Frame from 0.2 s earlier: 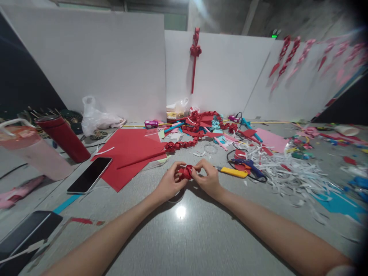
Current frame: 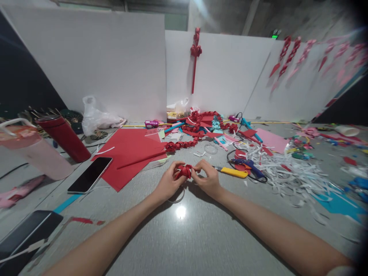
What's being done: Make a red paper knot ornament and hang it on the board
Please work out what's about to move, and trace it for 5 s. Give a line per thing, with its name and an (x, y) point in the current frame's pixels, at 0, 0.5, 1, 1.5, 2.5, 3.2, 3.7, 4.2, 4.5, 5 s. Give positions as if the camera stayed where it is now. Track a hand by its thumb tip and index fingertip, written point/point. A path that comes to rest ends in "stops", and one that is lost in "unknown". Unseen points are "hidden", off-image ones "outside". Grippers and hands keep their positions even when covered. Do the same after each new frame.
small red ribbon knot: (185, 172) (183, 171) (182, 172) (182, 172) (183, 173) (183, 174) (185, 175) (182, 198) (181, 201) (186, 175)
left hand: (188, 176)/(185, 166) (188, 175)/(186, 168) (184, 177)/(186, 170) (184, 177)/(186, 170) (188, 174)/(187, 171) (189, 176)/(190, 171) (185, 175)/(188, 168) (188, 175)/(188, 171) (183, 174)/(184, 169) (182, 168)/(187, 170)
right hand: (194, 169)/(195, 173) (194, 170)/(194, 172) (192, 174)/(192, 178) (190, 178)/(190, 182) (192, 175)/(189, 171) (191, 176)/(186, 173) (193, 174)/(189, 173) (191, 176)/(188, 178) (183, 213)/(175, 201) (188, 171)/(187, 172)

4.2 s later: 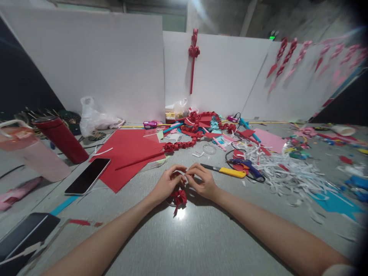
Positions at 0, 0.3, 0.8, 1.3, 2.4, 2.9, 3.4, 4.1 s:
small red ribbon knot: (180, 199) (179, 202) (184, 175) (184, 177) (185, 182) stops
left hand: (186, 175)/(187, 171) (181, 174)/(182, 169) (181, 168)/(185, 170) (185, 174)/(185, 170) (186, 174)/(183, 175) (184, 175)/(182, 176) stops
right hand: (189, 177)/(186, 179) (181, 213)/(174, 202) (186, 172)/(186, 173) (185, 172)/(185, 170) (186, 173)/(187, 174) (185, 174)/(185, 176) stops

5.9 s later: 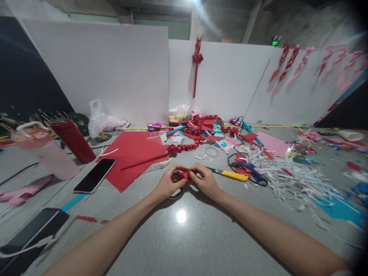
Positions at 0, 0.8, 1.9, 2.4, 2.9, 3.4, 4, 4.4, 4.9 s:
small red ribbon knot: (185, 176) (184, 185) (184, 181) (185, 176) (185, 178) (185, 175) stops
left hand: (188, 178)/(187, 171) (185, 178)/(185, 180) (184, 174)/(183, 174) (191, 180)/(189, 175) (190, 177)/(187, 174) (189, 181)/(186, 170) (186, 175)/(182, 163) stops
right hand: (190, 172)/(188, 173) (185, 178)/(185, 180) (189, 177)/(185, 177) (192, 174)/(188, 173) (190, 177)/(188, 177) (193, 173)/(192, 175) (193, 175)/(192, 177) (191, 177)/(191, 176) (193, 175)/(194, 178)

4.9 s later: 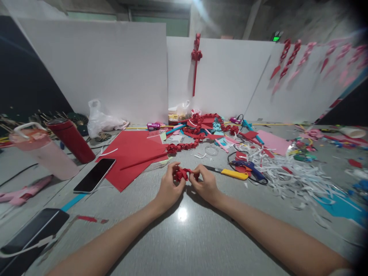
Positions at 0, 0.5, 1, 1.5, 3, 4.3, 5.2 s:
left hand: (183, 178)/(180, 165) (183, 175)/(180, 163) (182, 176)/(182, 163) (182, 174)/(183, 163) (183, 176)/(180, 167) (185, 180)/(186, 172) (186, 181)/(185, 173)
right hand: (192, 174)/(193, 177) (192, 173)/(194, 176) (192, 172)/(194, 176) (193, 172)/(194, 175) (188, 181)/(187, 184) (189, 175)/(185, 168) (189, 176)/(185, 170)

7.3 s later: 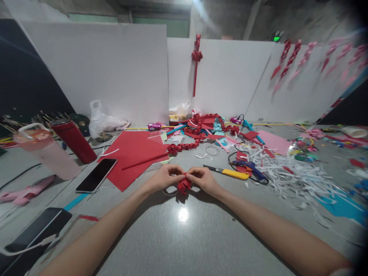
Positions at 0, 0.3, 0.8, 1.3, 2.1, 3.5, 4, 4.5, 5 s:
small red ribbon knot: (184, 186) (183, 187) (184, 183) (185, 176) stops
left hand: (189, 176)/(185, 179) (189, 177)/(185, 179) (188, 175)/(186, 177) (188, 184)/(190, 173) (191, 178)/(191, 174) (189, 178)/(189, 176) (188, 178)/(188, 176) (188, 175)/(185, 172) (188, 176)/(186, 173)
right hand: (186, 176)/(186, 180) (186, 177)/(188, 182) (189, 175)/(191, 181) (191, 171)/(194, 176) (191, 172)/(194, 177) (191, 173)/(192, 175) (192, 175)/(190, 177) (188, 176)/(187, 172) (190, 174)/(189, 171)

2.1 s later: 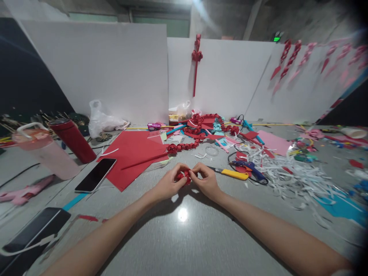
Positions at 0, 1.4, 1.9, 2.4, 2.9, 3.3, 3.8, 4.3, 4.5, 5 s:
left hand: (190, 178)/(191, 174) (188, 178)/(188, 176) (187, 178)/(188, 176) (188, 176)/(185, 172) (188, 176)/(185, 173) (185, 177)/(185, 174) (185, 177)/(185, 175) (183, 176)/(185, 173) stops
right hand: (191, 172)/(193, 177) (191, 173)/(191, 175) (191, 175)/(190, 177) (188, 176)/(187, 172) (190, 174)/(188, 171) (190, 177)/(187, 177) (189, 181)/(188, 182) (191, 181)/(187, 178) (190, 181)/(186, 181) (192, 177)/(189, 176)

